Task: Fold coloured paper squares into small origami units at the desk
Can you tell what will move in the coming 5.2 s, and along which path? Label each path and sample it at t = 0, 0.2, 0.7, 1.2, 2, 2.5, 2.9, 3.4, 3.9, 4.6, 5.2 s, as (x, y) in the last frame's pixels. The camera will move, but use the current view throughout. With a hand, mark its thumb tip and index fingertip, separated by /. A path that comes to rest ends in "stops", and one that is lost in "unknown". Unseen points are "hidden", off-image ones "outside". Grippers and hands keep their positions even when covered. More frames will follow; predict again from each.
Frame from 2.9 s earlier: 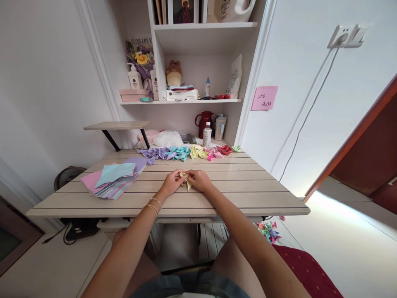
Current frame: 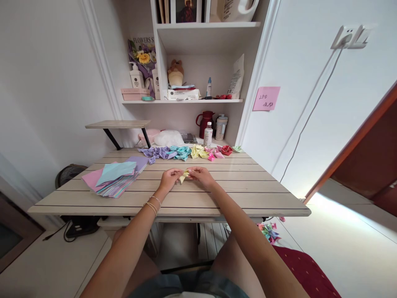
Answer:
right hand: (189, 171)/(188, 171) (189, 171)/(188, 171) (189, 171)/(187, 172) (187, 173)/(185, 176) (189, 170)/(189, 173) (189, 172)/(190, 171) (189, 173)/(189, 171) (187, 178)/(188, 171) (190, 175)/(188, 171) (188, 179)/(188, 171) (187, 180)/(187, 175)

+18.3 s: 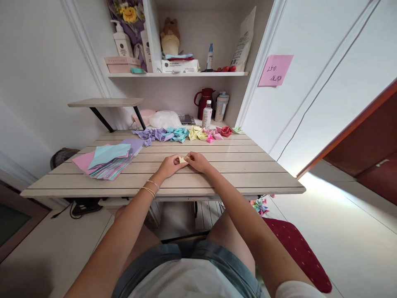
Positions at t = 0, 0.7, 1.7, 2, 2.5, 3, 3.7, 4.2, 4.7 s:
left hand: (187, 164)/(185, 162) (187, 165)/(184, 160) (183, 160)/(179, 156) (183, 159)/(180, 157) (184, 161)/(180, 158) (186, 163)/(183, 161) (183, 159)/(179, 157) (180, 154)/(178, 154) (179, 155)/(179, 153)

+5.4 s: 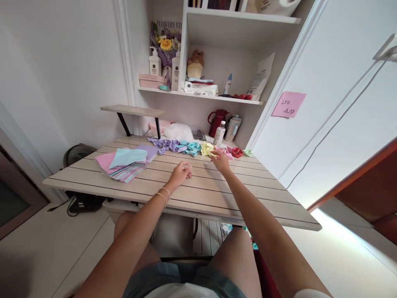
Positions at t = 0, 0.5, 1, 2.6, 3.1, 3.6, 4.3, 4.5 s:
creased light blue paper square: (128, 156) (128, 157) (146, 150) (146, 161) (191, 150) (202, 159) (205, 173) (204, 170)
pink paper square: hidden hidden (152, 153) (144, 170) (143, 173) stops
light blue paper square: hidden hidden (132, 161) (142, 181) (143, 186) stops
right hand: (210, 156)/(209, 153) (148, 161)/(147, 161) (162, 152)/(165, 152) (151, 169)/(160, 175) (206, 144)/(203, 151) (215, 154)/(214, 159) stops

